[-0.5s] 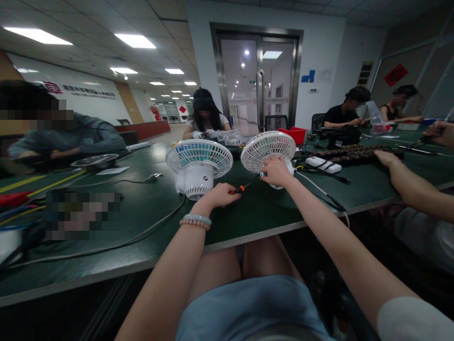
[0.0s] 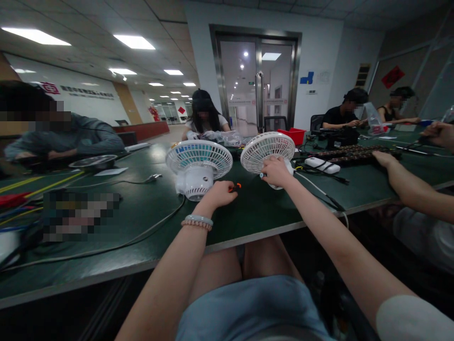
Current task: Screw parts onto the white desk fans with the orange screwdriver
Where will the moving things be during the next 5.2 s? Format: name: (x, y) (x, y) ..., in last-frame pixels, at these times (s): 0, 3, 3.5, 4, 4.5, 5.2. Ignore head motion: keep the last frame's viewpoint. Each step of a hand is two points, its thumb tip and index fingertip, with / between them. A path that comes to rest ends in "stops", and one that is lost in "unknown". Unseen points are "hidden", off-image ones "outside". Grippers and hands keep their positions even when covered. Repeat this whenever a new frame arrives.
left hand: (236, 193)/(235, 191) (269, 183)/(265, 173) (270, 182)/(267, 172) (270, 184)/(270, 170) (271, 184)/(270, 171) (270, 184)/(272, 176)

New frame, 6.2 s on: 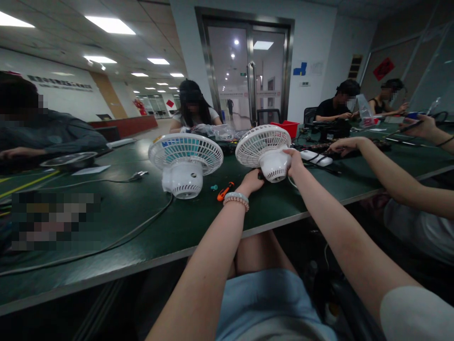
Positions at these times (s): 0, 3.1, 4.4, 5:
left hand: (263, 182)/(263, 175) (195, 175)/(160, 161) (202, 179)/(168, 165) (203, 179)/(169, 165)

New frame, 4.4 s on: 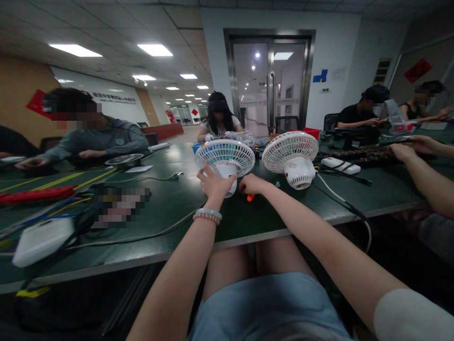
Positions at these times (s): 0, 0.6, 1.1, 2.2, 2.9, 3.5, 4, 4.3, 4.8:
small teal plastic knob: hidden hidden (241, 182) (237, 175) stops
left hand: (233, 177)/(207, 164) (234, 178)/(208, 164) (230, 174)/(204, 164) (232, 174)/(203, 165) (232, 174)/(203, 165) (230, 174)/(203, 164) (235, 182)/(236, 171) stops
right hand: (245, 193)/(240, 194) (246, 193)/(243, 194) (244, 187)/(240, 188) (237, 180)/(235, 175) (236, 181)/(234, 177) (235, 179)/(235, 175) (235, 179)/(235, 176) (235, 178)/(236, 176) (240, 177)/(242, 180)

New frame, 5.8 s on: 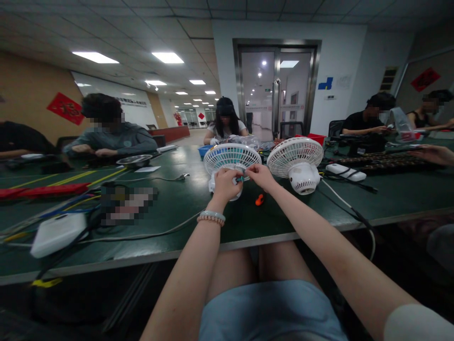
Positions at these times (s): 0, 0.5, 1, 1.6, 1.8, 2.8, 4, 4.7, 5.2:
right hand: (245, 173)/(246, 173) (244, 176)/(245, 177) (244, 178)/(244, 177) (242, 179)/(243, 178) (242, 179)/(244, 178) (240, 178)/(244, 178) (242, 179)/(245, 179) (256, 193)/(259, 188) (261, 193)/(259, 189)

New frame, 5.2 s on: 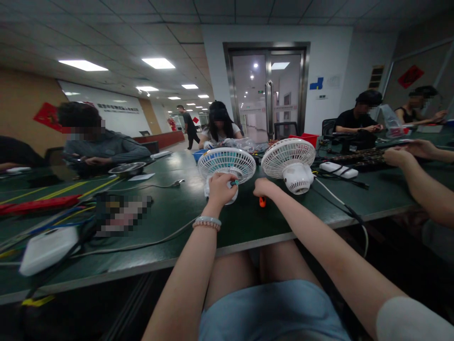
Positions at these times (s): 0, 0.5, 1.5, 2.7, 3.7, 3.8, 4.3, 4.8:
orange and black screwdriver: (262, 200) (281, 185) (268, 190) (267, 183) (270, 166) (270, 167) stops
right hand: (258, 195)/(255, 191) (270, 188)/(261, 185) (261, 181)/(254, 176) (268, 184)/(258, 177) (270, 162)/(274, 161) (270, 162)/(275, 160) (269, 163)/(275, 158) (267, 165)/(272, 161)

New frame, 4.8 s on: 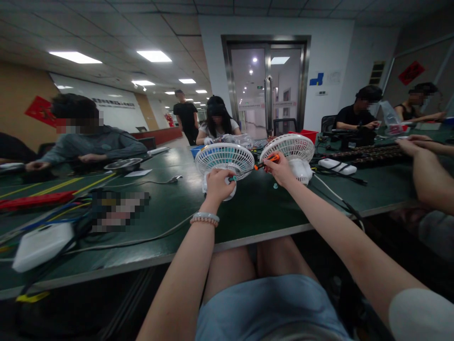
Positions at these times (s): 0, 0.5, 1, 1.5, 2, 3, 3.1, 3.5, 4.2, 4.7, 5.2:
orange and black screwdriver: (265, 164) (264, 165) (261, 166) (260, 167) (258, 166) (255, 166) (256, 167) (257, 167) stops
right hand: (265, 162)/(270, 158) (263, 163)/(269, 158) (267, 162)/(268, 161) (266, 163)/(267, 163) (266, 161)/(265, 162) (265, 162)/(263, 161) (266, 162)/(264, 161) (266, 162)/(266, 162) (266, 164)/(265, 162) (267, 167)/(264, 165) (269, 168)/(267, 166)

